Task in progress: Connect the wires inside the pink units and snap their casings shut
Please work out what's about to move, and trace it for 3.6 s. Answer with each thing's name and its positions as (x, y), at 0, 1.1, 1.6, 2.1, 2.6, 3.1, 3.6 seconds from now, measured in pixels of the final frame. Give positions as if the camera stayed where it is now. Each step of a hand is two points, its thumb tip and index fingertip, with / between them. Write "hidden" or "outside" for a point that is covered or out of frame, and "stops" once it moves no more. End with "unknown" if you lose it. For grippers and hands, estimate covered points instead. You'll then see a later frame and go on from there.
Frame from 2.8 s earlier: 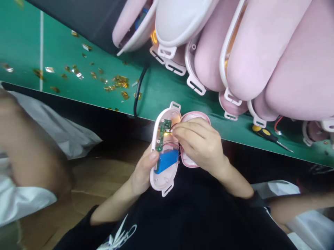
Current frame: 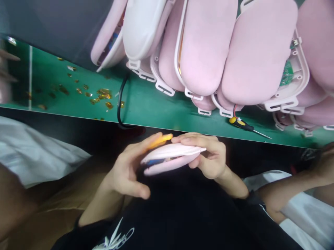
pink oval unit with circuit board and blue battery: (172, 158) (198, 144) (163, 147) (209, 152) (207, 139) (198, 146) (202, 158)
left hand: (159, 184)/(167, 136) (172, 153)/(165, 125) (167, 168)/(158, 143) (205, 164)/(213, 128) (201, 143)/(204, 144) (203, 190)/(208, 136) (198, 158)/(207, 148)
right hand: (182, 170)/(179, 142) (230, 156)/(231, 137) (171, 168)/(165, 144) (222, 160)/(219, 139) (213, 147)/(211, 140) (221, 149)/(227, 137) (202, 156)/(208, 148)

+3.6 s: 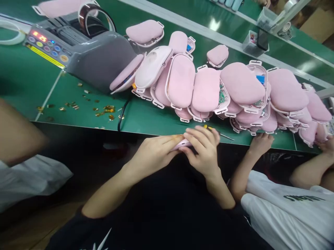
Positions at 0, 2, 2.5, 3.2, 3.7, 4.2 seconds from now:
pink oval unit with circuit board and blue battery: hidden (227, 54) (207, 77) (148, 144) (150, 147) (147, 150)
right hand: (182, 145)/(184, 136) (216, 62)/(220, 56) unknown

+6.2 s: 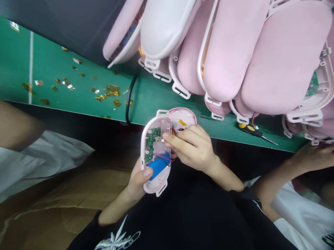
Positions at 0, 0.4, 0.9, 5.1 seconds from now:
pink oval unit with circuit board and blue battery: (162, 149) (162, 150) (161, 150) (170, 148)
left hand: (148, 165)/(166, 146) (150, 166)/(163, 146) (155, 167)/(166, 145) unknown
right hand: (166, 142)/(163, 136) (161, 144)/(161, 142) (161, 143)/(160, 142) (175, 130)/(160, 130)

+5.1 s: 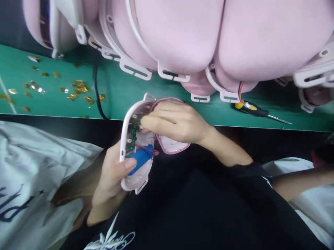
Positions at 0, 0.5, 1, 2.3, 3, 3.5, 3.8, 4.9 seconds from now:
pink oval unit with circuit board and blue battery: (146, 142) (140, 141) (140, 141) (141, 145) (156, 142) (172, 140) (173, 140) (174, 144)
right hand: (148, 122)/(131, 124) (154, 120)/(148, 126) (150, 123)/(141, 126) (149, 120)/(150, 126) (183, 133)/(187, 127) (195, 140)/(200, 121) (190, 144)/(190, 113) (177, 175)/(176, 106)

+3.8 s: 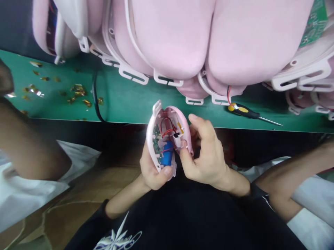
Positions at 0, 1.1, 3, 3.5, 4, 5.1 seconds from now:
pink oval unit with circuit board and blue battery: (168, 140) (169, 144) hidden (226, 158) (209, 153) (111, 160)
left hand: (172, 163)/(165, 138) (171, 172)/(172, 140) unknown
right hand: (185, 144)/(183, 114) (172, 175)/(171, 109) unknown

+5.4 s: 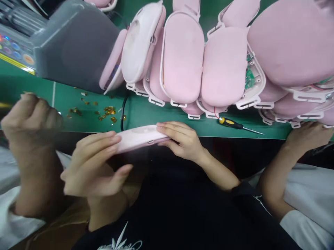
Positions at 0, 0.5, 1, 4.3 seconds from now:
left hand: (135, 155)/(120, 144) (138, 137)/(136, 136) (138, 141)/(131, 137) unknown
right hand: (159, 142)/(154, 133) (146, 141)/(143, 136) (152, 141)/(145, 127) unknown

